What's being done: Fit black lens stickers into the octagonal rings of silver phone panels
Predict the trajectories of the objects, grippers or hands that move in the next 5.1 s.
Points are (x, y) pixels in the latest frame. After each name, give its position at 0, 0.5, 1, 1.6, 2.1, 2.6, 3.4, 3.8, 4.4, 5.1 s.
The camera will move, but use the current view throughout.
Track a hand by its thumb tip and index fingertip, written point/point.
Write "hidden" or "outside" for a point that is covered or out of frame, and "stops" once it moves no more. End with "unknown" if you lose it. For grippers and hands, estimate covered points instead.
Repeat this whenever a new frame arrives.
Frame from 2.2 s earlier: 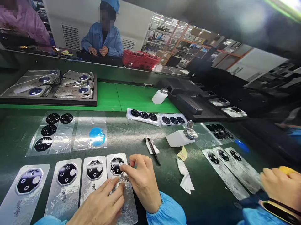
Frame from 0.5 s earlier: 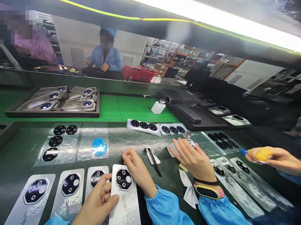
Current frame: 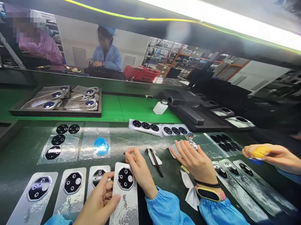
silver phone panel with octagonal lens ring: (125, 196) (124, 196) (123, 196) (116, 197) (116, 197) (115, 198) (116, 197) (117, 198) (117, 196) (117, 195)
small thin black stick tool: (125, 153) (127, 153) (129, 152) (132, 156) (130, 156) (128, 156) (126, 155) (126, 154) (133, 151) (131, 150)
left hand: (122, 191)/(120, 173) (120, 191)/(121, 174) (116, 188)/(118, 170) (117, 182)/(121, 171) (117, 182)/(121, 173) (117, 183)/(120, 174) (116, 183)/(117, 174) (118, 185)/(116, 177) (117, 183)/(114, 178) (117, 182)/(111, 178)
right hand: (188, 149)/(173, 146) (184, 150)/(173, 146) (141, 155)/(140, 153) (134, 156)/(133, 160) (132, 156)/(132, 161) (129, 155)/(130, 161) (131, 152)/(129, 147) (188, 151)/(178, 148) (133, 150)/(133, 154) (132, 150)/(132, 151)

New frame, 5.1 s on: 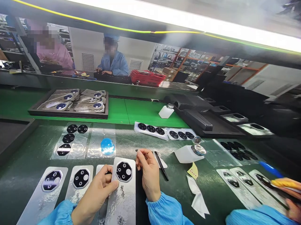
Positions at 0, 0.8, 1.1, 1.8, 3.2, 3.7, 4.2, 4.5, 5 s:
right hand: (138, 151)/(138, 152) (137, 152)/(137, 152) (137, 151)/(137, 151) (137, 151)/(136, 152) (148, 149)/(146, 160) (144, 149)/(142, 160) (137, 152)/(137, 150) (138, 151)/(139, 153) (139, 151)/(139, 154)

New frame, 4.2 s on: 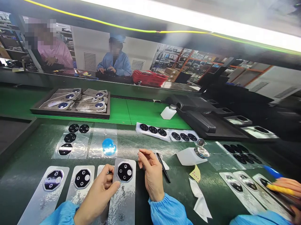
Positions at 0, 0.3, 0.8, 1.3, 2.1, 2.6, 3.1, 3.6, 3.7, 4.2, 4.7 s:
silver phone panel with octagonal lens ring: (124, 192) (124, 192) (124, 193) (124, 193) (126, 196) (127, 200) (127, 201) (125, 201) (127, 198) (114, 156) (108, 149)
left hand: (122, 179)/(119, 176) (122, 179)/(118, 176) (123, 181)/(118, 177) (123, 182)/(118, 178) (126, 186)/(126, 180) (124, 190)/(127, 181) (124, 190)/(126, 183) (124, 192)/(125, 181) (126, 190)/(127, 178) (115, 148)/(113, 138) (108, 143)/(106, 134)
right hand: (140, 153)/(139, 151) (141, 152)/(141, 154) (141, 152)/(141, 155) (142, 151)/(142, 156) (138, 156)/(138, 162) (134, 157)/(137, 165) (132, 158)/(136, 165) (129, 158)/(133, 165) (129, 155)/(132, 161) (117, 119)/(120, 124) (112, 115)/(115, 121)

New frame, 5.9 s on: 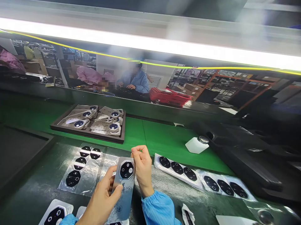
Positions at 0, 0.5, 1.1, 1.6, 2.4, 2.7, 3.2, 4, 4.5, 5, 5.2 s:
left hand: (124, 184)/(123, 167) (124, 184)/(120, 165) (129, 185)/(126, 166) (128, 189)/(127, 169) (129, 190)/(127, 170) (128, 190)/(127, 169) (128, 189)/(126, 169) (128, 185)/(124, 168) (128, 185)/(124, 169) (129, 185)/(124, 167) (128, 183)/(124, 166)

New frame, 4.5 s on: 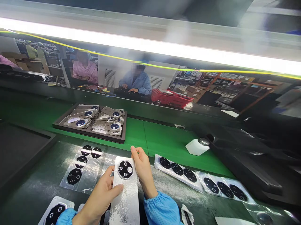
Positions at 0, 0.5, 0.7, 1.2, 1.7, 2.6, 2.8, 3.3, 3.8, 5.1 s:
silver phone panel with octagonal lens ring: (125, 191) (124, 191) (124, 191) (124, 191) (124, 191) (119, 186) (107, 181) outside (85, 223) outside
small thin black stick tool: hidden hidden hidden hidden hidden hidden hidden (144, 185) (139, 185) (137, 189)
left hand: (129, 184)/(124, 168) (130, 184)/(125, 166) (129, 182)/(125, 165) (128, 182)/(125, 168) (128, 182)/(124, 166) (120, 175)/(116, 161) (108, 172)/(104, 156) outside/(107, 209) (89, 207)/(91, 189) (92, 216)/(96, 190)
right hand: (132, 146)/(133, 155) (132, 145)/(134, 155) (132, 145)/(134, 155) (133, 146)/(134, 155) (133, 146)/(133, 155) (144, 143)/(144, 147) (157, 144)/(158, 143) (144, 185)/(146, 188) (139, 186)/(138, 185) (140, 187)/(142, 189)

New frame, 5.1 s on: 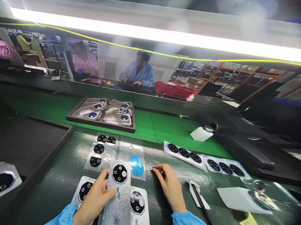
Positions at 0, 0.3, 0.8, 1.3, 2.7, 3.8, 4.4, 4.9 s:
left hand: (122, 188)/(119, 170) (123, 190)/(121, 173) (123, 190)/(120, 173) (123, 190)/(120, 172) (124, 190)/(120, 172) (121, 183)/(117, 167) (118, 180)/(113, 164) (116, 180)/(113, 164)
right hand: (155, 167)/(156, 170) (155, 167)/(155, 170) (155, 167)/(155, 171) (155, 167)/(155, 171) (155, 167)/(155, 171) (155, 166)/(155, 168) (138, 163)/(138, 159) (133, 164)/(136, 159)

